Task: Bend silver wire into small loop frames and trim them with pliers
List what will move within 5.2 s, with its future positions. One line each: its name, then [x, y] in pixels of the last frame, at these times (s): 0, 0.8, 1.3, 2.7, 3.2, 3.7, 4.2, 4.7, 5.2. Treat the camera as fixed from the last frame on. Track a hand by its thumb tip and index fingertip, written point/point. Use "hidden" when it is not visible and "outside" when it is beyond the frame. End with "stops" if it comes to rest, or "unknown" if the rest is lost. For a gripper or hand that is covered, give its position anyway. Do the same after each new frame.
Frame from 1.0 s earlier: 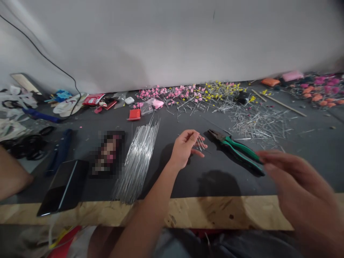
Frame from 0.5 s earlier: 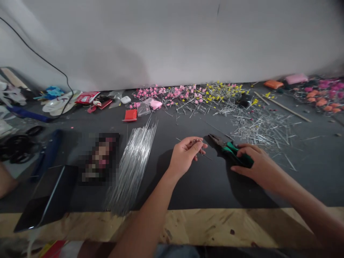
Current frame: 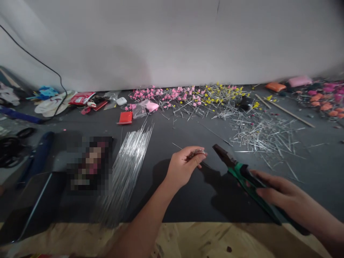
green and black pliers: [242, 174] [243, 198] [245, 197] hidden hidden hidden [245, 200] [244, 206] [246, 209]
small silver wire loop frame: [199, 153] [210, 161] [211, 159] [213, 167] [213, 166] [210, 162] [207, 158] [203, 165] [204, 167]
left hand: [204, 156]/[204, 150] [206, 164]/[219, 160] [206, 161]/[216, 157] [210, 171]/[221, 166] [209, 170]/[220, 165] [206, 167]/[218, 163] [199, 163]/[206, 142] [196, 145]/[200, 155] [202, 152]/[196, 165]
right hand: [250, 185]/[239, 177] [256, 220]/[236, 200] [256, 216]/[233, 198] unknown

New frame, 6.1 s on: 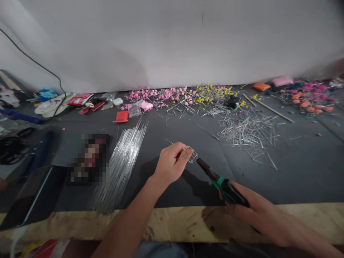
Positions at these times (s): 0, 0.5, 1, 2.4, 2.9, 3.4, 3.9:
green and black pliers: [224, 186] [225, 186] [224, 186] [225, 187] [226, 186] [229, 185] [229, 181]
left hand: [191, 150]/[187, 157] [192, 150]/[192, 154] [186, 148]/[188, 156] [199, 155]/[191, 165] [198, 154]/[188, 168] [197, 152]/[192, 166] [198, 151]/[192, 168]
right hand: [234, 204]/[227, 204] [236, 203]/[226, 203] [234, 204]/[226, 204] [236, 206]/[227, 205] [239, 205]/[229, 204] [241, 203]/[232, 204] [240, 200]/[231, 197]

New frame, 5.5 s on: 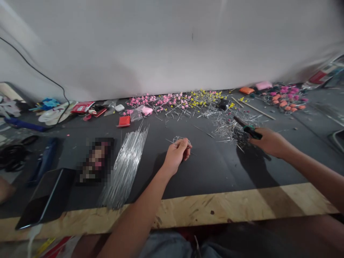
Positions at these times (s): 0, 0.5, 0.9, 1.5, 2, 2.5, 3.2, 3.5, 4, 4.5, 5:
small silver wire loop frame: [178, 140] [178, 141] [181, 140] [187, 140] [188, 141] [190, 139] stops
left hand: [187, 138]/[190, 148] [186, 139]/[190, 150] [189, 139]/[190, 148] [189, 141]/[186, 137] [190, 142]/[188, 139] [184, 138]/[184, 135] [185, 138]/[184, 136] [186, 139]/[184, 137] stops
right hand: [248, 137]/[252, 140] [207, 146]/[206, 141] [191, 144]/[189, 142] [195, 140]/[193, 142] [195, 141]/[192, 142] [198, 138]/[195, 140] stops

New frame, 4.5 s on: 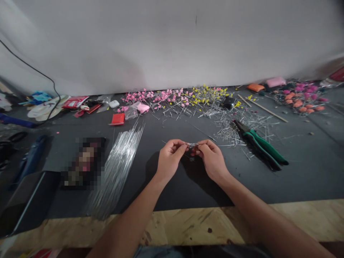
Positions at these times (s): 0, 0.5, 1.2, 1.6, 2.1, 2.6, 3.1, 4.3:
small silver wire loop frame: [191, 147] [189, 146] [190, 148] [187, 149] [189, 149] [181, 148] [182, 152] [182, 155]
left hand: [186, 146]/[185, 144] [183, 144]/[182, 144] [188, 147]/[187, 145] [182, 144]/[183, 145] [189, 153]/[187, 145] [179, 146]/[178, 146] [183, 154]/[184, 152] [182, 160]/[185, 154]
right hand: [198, 146]/[198, 146] [198, 143]/[197, 145] [196, 145]/[194, 146] [195, 147]/[193, 146] [196, 147]/[194, 147] [191, 150]/[190, 145] [187, 156]/[186, 154] [189, 161]/[185, 158]

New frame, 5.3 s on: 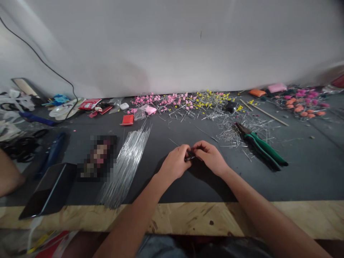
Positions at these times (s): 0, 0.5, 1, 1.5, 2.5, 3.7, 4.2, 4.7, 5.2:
small silver wire loop frame: [190, 156] [191, 155] [183, 146] [187, 148] [189, 153] [190, 155] [190, 154] stops
left hand: [188, 163]/[191, 153] [187, 162]/[191, 153] [188, 150]/[182, 142] [188, 146]/[188, 144] [191, 151]/[190, 151] [192, 152]/[192, 153] stops
right hand: [196, 151]/[193, 150] [195, 150]/[193, 149] [192, 152]/[189, 148] [194, 150]/[191, 148] [194, 156]/[193, 156] stops

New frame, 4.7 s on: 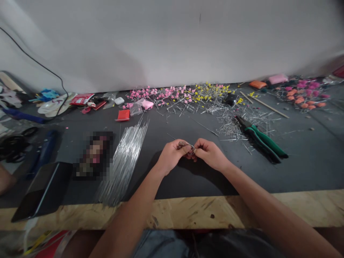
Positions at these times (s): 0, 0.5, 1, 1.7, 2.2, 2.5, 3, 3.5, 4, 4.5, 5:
small silver wire loop frame: [189, 148] [189, 147] [188, 146] [188, 143] [192, 141] [193, 146] [192, 146] [194, 147] [195, 147] [195, 140] [189, 141]
left hand: [192, 147]/[191, 149] [192, 147]/[192, 149] [192, 147]/[191, 148] [192, 146]/[190, 141] [187, 142]/[188, 140] [192, 147]/[192, 144] [191, 146]/[191, 140] [196, 158]/[195, 139] [195, 157]/[196, 140] [194, 148]/[193, 140] [181, 138]/[183, 139]
right hand: [194, 151]/[195, 152] [194, 150]/[195, 152] [194, 149]/[195, 152] [195, 143]/[194, 145] [198, 138]/[196, 138] [197, 140]/[194, 140] [195, 142]/[192, 143] [197, 140]/[194, 140] [198, 141]/[195, 141] [200, 138]/[200, 139] [217, 134]/[217, 132]

